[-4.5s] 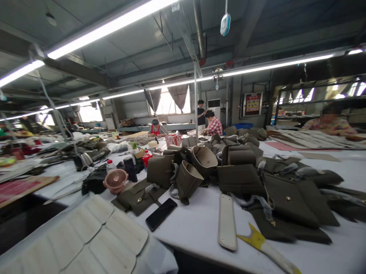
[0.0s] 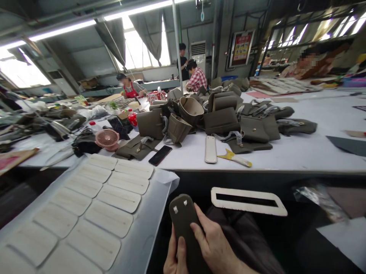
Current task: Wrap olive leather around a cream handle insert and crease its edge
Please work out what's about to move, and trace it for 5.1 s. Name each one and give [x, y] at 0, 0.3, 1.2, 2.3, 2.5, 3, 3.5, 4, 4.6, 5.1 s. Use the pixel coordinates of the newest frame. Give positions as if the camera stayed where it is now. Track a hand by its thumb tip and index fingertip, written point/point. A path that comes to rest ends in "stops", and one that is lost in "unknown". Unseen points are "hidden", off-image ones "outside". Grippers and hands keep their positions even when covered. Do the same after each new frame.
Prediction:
olive leather bag body with cream insert: hidden hidden [197, 201] [203, 204] [205, 203] [208, 201] [213, 201] stops
olive leather oval panel with metal studs: [186, 230] [191, 229] [201, 233] [206, 236] [210, 238] [215, 234] [221, 234] [219, 237] [220, 239] [218, 233]
left hand: [178, 235]/[174, 226] [183, 236]/[181, 227] [188, 217]/[183, 207] [197, 213]/[199, 208] [197, 214]/[199, 213] [202, 215]/[202, 217] [211, 216]/[211, 219] [205, 219]/[205, 220] [208, 219]/[207, 221] unknown
right hand: [195, 223]/[191, 203] [200, 223]/[193, 208] [209, 232]/[202, 210] [215, 226]/[207, 207] [215, 211]/[207, 206] [214, 212]/[211, 209] [222, 214]/[218, 211] [220, 217]/[215, 211] [219, 217]/[216, 212] [220, 210]/[212, 200]

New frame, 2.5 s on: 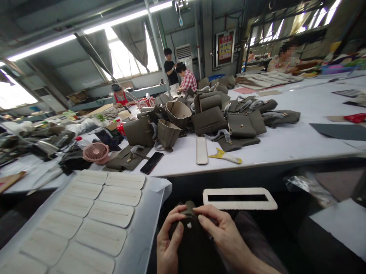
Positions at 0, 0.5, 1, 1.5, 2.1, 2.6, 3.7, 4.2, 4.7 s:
olive leather bag body with cream insert: [189, 209] [193, 206] [197, 206] [196, 207] [196, 208] [195, 208] [203, 229] [210, 235] [205, 230]
olive leather oval panel with metal studs: [194, 245] [200, 241] [206, 239] [204, 242] [205, 245] [201, 239] [202, 259] [206, 262] [210, 265]
left hand: [181, 222]/[184, 220] [186, 222]/[188, 224] [194, 223]/[196, 225] [189, 226]/[191, 226] [192, 225]/[193, 227] unknown
right hand: [199, 216]/[192, 211] [198, 217]/[196, 214] [207, 217]/[203, 215] [204, 222]/[200, 216] [205, 221]/[202, 216] [204, 214]/[196, 205] [211, 269]/[202, 272] unknown

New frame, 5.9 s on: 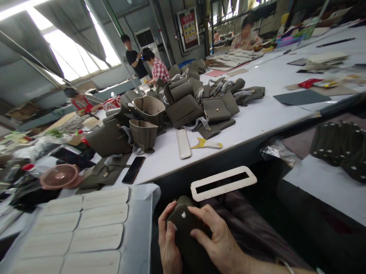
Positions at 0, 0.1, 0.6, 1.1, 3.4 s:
olive leather bag body with cream insert: [185, 202] [183, 201] [180, 204] [173, 209] [160, 244]
olive leather oval panel with metal studs: [190, 239] [190, 238] [186, 238] [186, 242] [182, 258]
right hand: [196, 230]/[188, 211] [195, 230]/[187, 206] [187, 219]/[183, 201] [184, 215]/[180, 203] [183, 248]/[182, 236]

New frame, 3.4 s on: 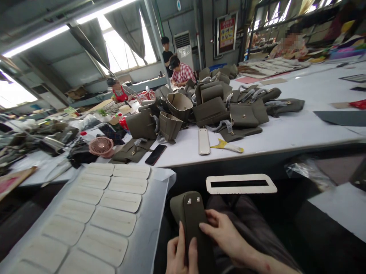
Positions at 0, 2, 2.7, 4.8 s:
olive leather bag body with cream insert: [178, 213] [202, 199] [204, 210] [202, 219]
olive leather oval panel with metal studs: [196, 230] [195, 214] [193, 228] hidden
left hand: [190, 238]/[182, 224] [182, 211]/[178, 204] [170, 208]/[177, 198] [186, 200]/[188, 193]
right hand: [199, 220]/[197, 213] [203, 206]/[206, 216] [204, 233]/[196, 213] unknown

